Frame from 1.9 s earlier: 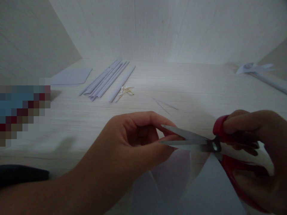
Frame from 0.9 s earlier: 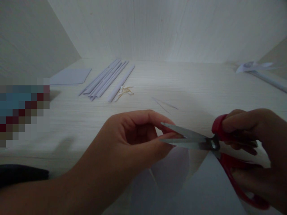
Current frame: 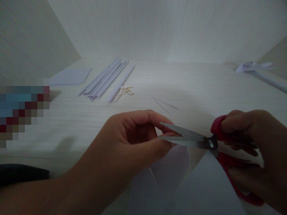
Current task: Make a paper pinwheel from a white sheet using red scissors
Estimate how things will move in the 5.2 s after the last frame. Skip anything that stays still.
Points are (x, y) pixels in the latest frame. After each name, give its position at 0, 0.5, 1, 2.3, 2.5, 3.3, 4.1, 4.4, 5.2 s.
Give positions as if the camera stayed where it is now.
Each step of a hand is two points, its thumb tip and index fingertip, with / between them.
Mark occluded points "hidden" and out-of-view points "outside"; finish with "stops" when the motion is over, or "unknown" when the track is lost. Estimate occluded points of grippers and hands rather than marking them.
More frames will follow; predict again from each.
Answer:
red-handled scissors: (212, 143) (212, 142) (200, 113) (190, 125) stops
white paper square with diagonal cuts: (178, 188) (178, 187) (178, 194) (174, 203) (177, 205) (193, 206) (191, 206) (190, 204) (189, 207)
left hand: (180, 141)/(182, 140) (180, 140)/(179, 142) (183, 141)/(178, 148) (181, 153)/(181, 158) (182, 153)/(182, 162) (188, 157)/(183, 161) (183, 161)/(183, 167) (183, 158)/(184, 162) (183, 159)/(183, 165)
right hand: (224, 150)/(223, 140) (222, 148)/(221, 139) (203, 125)/(206, 117) (184, 164)/(194, 158) (183, 165)/(195, 161) (188, 153)/(188, 163) (189, 151)/(183, 149) (194, 155)/(188, 155) (192, 147)/(194, 157)

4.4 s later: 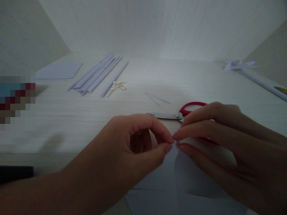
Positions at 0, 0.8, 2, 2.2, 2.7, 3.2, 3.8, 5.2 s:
white paper square with diagonal cuts: (176, 186) (175, 189) (182, 186) (180, 171) (184, 149) (180, 141) (172, 147) (172, 146)
left hand: (172, 147)/(172, 150) (172, 148)/(172, 153) (179, 150)/(173, 150) (183, 147)/(172, 142) (177, 150)/(172, 142) (170, 145)/(171, 142) (166, 155)/(171, 148) (162, 146)/(173, 139)
right hand: (182, 143)/(176, 144) (180, 136)/(181, 145) (189, 132)/(195, 142) (203, 120)/(211, 132) (220, 102)/(226, 115) (230, 124)/(229, 139) (194, 117)/(190, 100) (185, 114)/(188, 114)

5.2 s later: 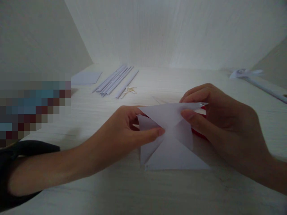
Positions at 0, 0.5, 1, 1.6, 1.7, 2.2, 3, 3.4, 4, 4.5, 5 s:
white paper square with diagonal cuts: (170, 133) (169, 132) (164, 128) (165, 132) (164, 132) (162, 131) (160, 128) (159, 129) (164, 131) (162, 130) (162, 127)
left hand: (163, 134)/(171, 128) (166, 132)/(170, 126) (167, 127)/(166, 129) (164, 133)/(165, 133) (162, 132)/(166, 132) (158, 129)/(159, 130) (158, 129)/(160, 133) (159, 128)/(160, 133) (162, 130)/(164, 134) (162, 129)/(165, 130) (157, 124)/(166, 114)
right hand: (180, 109)/(182, 110) (182, 112)/(194, 117) (195, 105)/(191, 99) (191, 119)/(192, 125) (190, 120)/(192, 129) (184, 119)/(188, 129) (168, 124)/(170, 128) (165, 124)/(168, 128) (167, 124)/(168, 128) (167, 126)/(170, 119) (165, 127)/(166, 101)

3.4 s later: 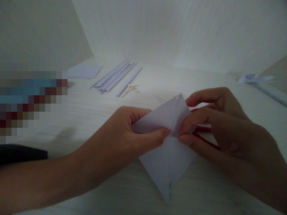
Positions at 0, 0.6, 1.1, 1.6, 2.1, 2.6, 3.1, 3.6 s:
left hand: (168, 136)/(170, 143) (173, 139)/(176, 145) (172, 138)/(177, 140) (166, 132)/(178, 121) (168, 132)/(179, 119) (168, 139)/(172, 129) (166, 136)/(175, 122) (162, 137)/(176, 116)
right hand: (177, 134)/(180, 138) (179, 132)/(180, 138) (179, 135)/(183, 127) (178, 138)/(181, 105) (179, 135)/(184, 107) (175, 135)/(183, 109) (172, 144)/(178, 110) (173, 140)/(175, 113)

